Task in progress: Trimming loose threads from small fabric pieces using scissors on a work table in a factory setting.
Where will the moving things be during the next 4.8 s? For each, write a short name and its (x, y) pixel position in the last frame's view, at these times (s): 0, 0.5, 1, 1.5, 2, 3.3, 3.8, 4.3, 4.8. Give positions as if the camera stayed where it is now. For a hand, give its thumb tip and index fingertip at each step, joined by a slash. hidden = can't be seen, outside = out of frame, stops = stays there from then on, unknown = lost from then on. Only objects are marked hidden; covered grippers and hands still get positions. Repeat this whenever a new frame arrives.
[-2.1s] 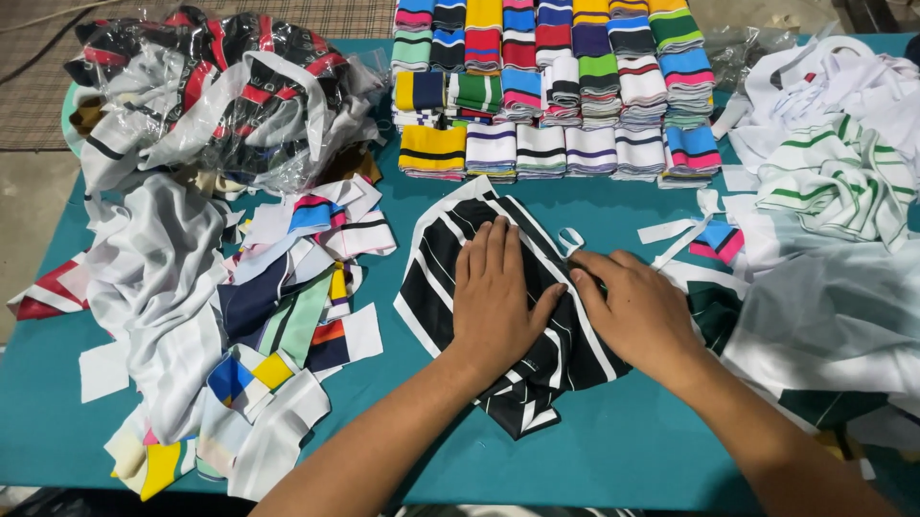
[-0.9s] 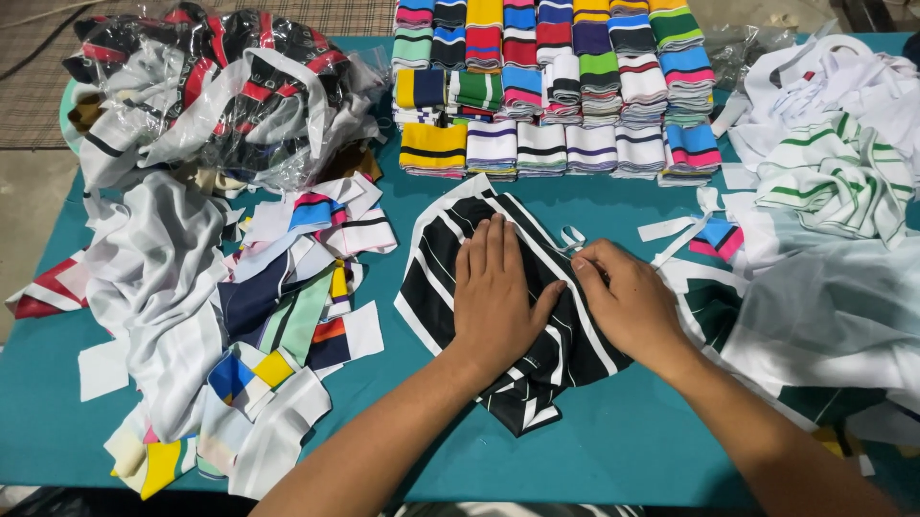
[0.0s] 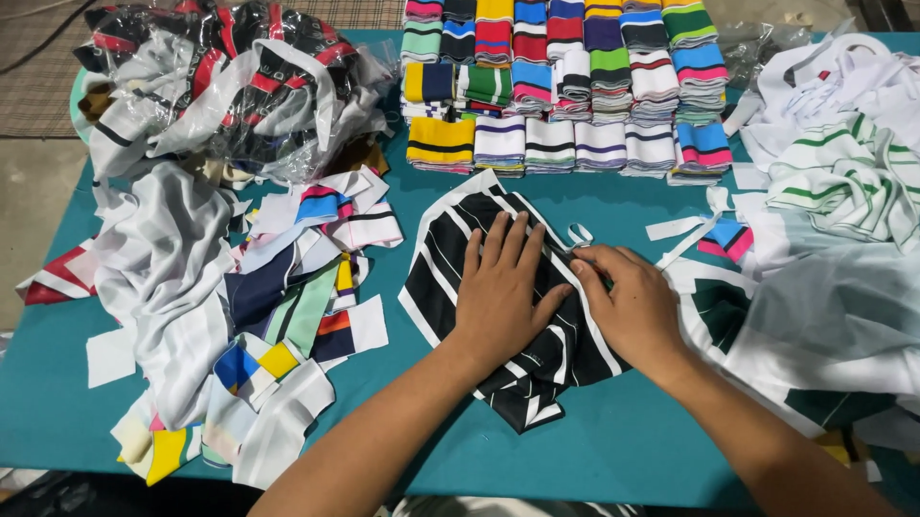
black and white striped fabric piece: (540, 325) (543, 325) (542, 303) stops
small thread snips: (569, 254) (571, 253) (593, 246) (590, 256) stops
left hand: (571, 289)/(541, 230) (570, 288)/(537, 228) (584, 301)/(519, 234) (588, 307)/(514, 230) stops
right hand: (578, 262)/(576, 256) (577, 263)/(574, 260) (603, 251)/(596, 252) (613, 246)/(608, 290) (601, 253)/(602, 292) (596, 253)/(602, 287) (597, 252)/(604, 286) (594, 254)/(600, 285) (598, 254)/(597, 280)

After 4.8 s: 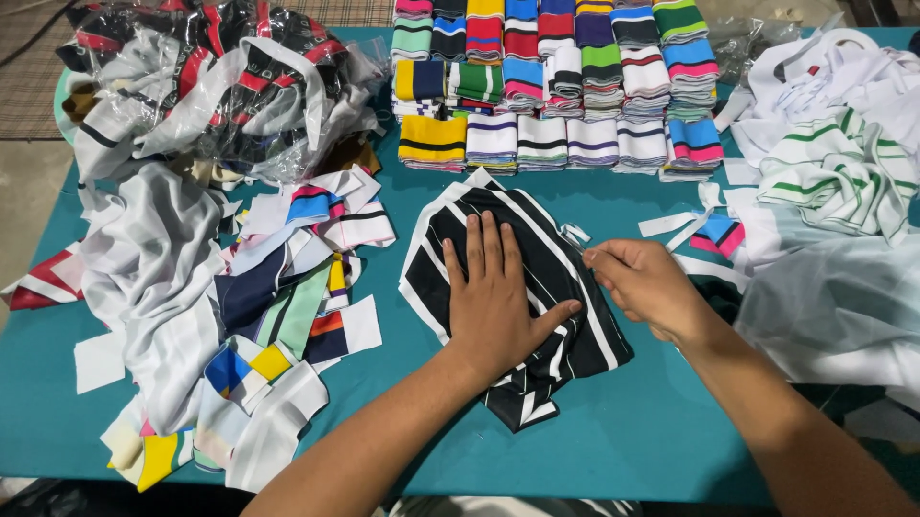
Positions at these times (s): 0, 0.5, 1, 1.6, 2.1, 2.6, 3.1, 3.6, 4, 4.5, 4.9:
black and white striped fabric piece: (535, 303) (535, 303) (526, 318) (538, 300) (539, 320) (544, 311) (534, 295) (545, 329) (544, 319) stops
small thread snips: (579, 251) (621, 234) (636, 217) (691, 195) (619, 231) (611, 242) (607, 251) (613, 252) (618, 233) (620, 253) (603, 249)
right hand: (590, 252)/(590, 278) (601, 245)/(617, 229) (625, 219)/(621, 222) (665, 217)/(650, 217) (586, 253)/(581, 238) (576, 260)/(573, 223) (579, 265)/(583, 267) (585, 256)/(577, 252) (614, 232)/(596, 219) (607, 237)/(599, 252) (592, 228)/(583, 259)

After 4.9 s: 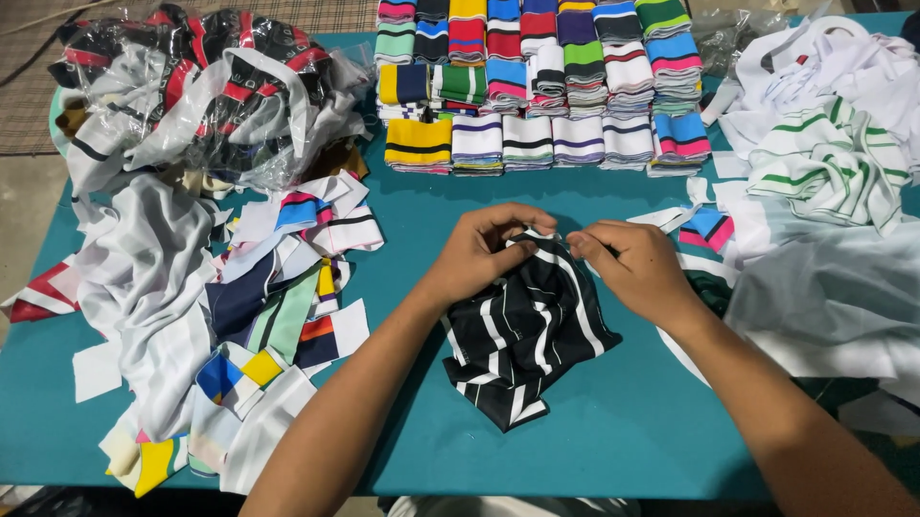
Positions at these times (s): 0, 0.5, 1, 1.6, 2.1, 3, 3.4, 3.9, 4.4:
small thread snips: (589, 246) (568, 242) (562, 242) (569, 239) (567, 241) (561, 244) (556, 242) stops
left hand: (535, 244)/(555, 215) (530, 238)/(546, 209) (536, 235)/(547, 202) (535, 240)/(551, 195) (547, 255)/(554, 206) (550, 258)/(554, 190) stops
right hand: (577, 225)/(570, 256) (573, 230)/(569, 249) (569, 232)/(566, 253) (582, 236)/(575, 262) (582, 231)/(581, 272) (572, 231)/(589, 280) (572, 232)/(586, 277) (566, 233)/(590, 278) (571, 238)/(578, 274)

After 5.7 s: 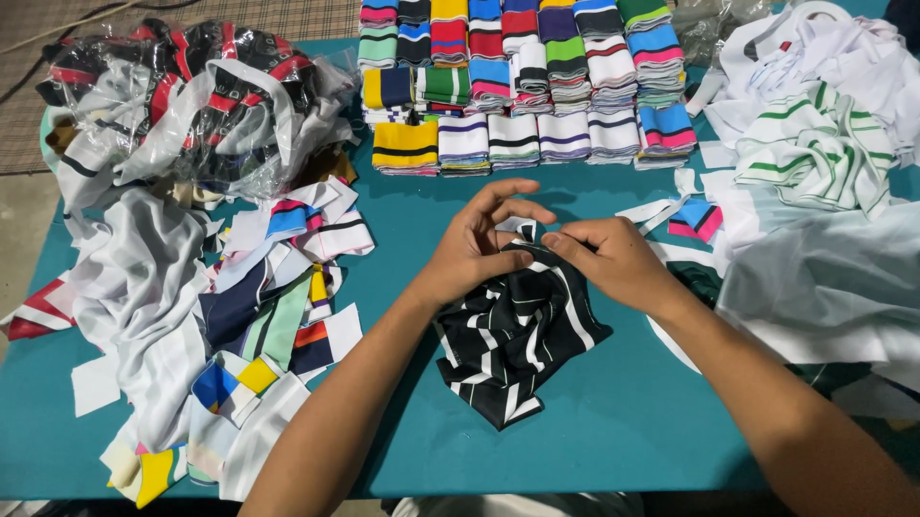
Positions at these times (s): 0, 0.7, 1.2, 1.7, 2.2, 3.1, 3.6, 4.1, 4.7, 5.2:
small thread snips: (540, 244) (534, 248) (536, 246) (539, 246) (579, 231) (600, 220) (575, 245) (560, 242) (561, 236) (558, 231)
left hand: (534, 258)/(537, 179) (536, 258)/(541, 184) (536, 260)/(539, 184) (536, 260)/(538, 185) (549, 265)/(549, 172) (528, 261)/(540, 225) (524, 248)/(541, 232) (529, 248)/(539, 225) (517, 249)/(537, 218) (526, 248)/(538, 219)
right hand: (552, 233)/(572, 272) (545, 236)/(549, 262) (549, 234)/(558, 268) (553, 233)/(567, 269) (553, 249)/(541, 242) (573, 222)/(567, 223) (574, 234)/(581, 253) (566, 234)/(575, 250) (569, 224)/(594, 268) (568, 216)/(596, 268)

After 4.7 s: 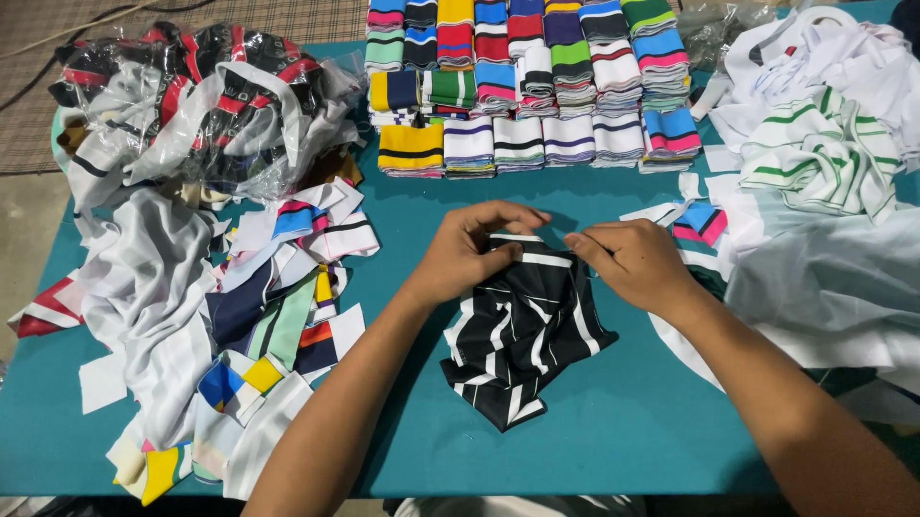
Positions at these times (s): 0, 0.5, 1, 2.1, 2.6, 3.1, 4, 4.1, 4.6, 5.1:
small thread snips: (566, 238) (563, 233) (586, 228) (596, 228) (570, 231) hidden hidden hidden hidden hidden
left hand: (522, 251)/(543, 220) (532, 250)/(544, 221) (533, 240)/(552, 200) (530, 248)/(545, 225) (537, 257)/(545, 224) (539, 265)/(553, 235) (532, 263)/(549, 224) stops
right hand: (574, 227)/(599, 271) (573, 219)/(601, 271) (554, 240)/(557, 210) (572, 216)/(566, 215) (574, 222)/(598, 240) (553, 224)/(573, 251) (552, 224)/(583, 263) stops

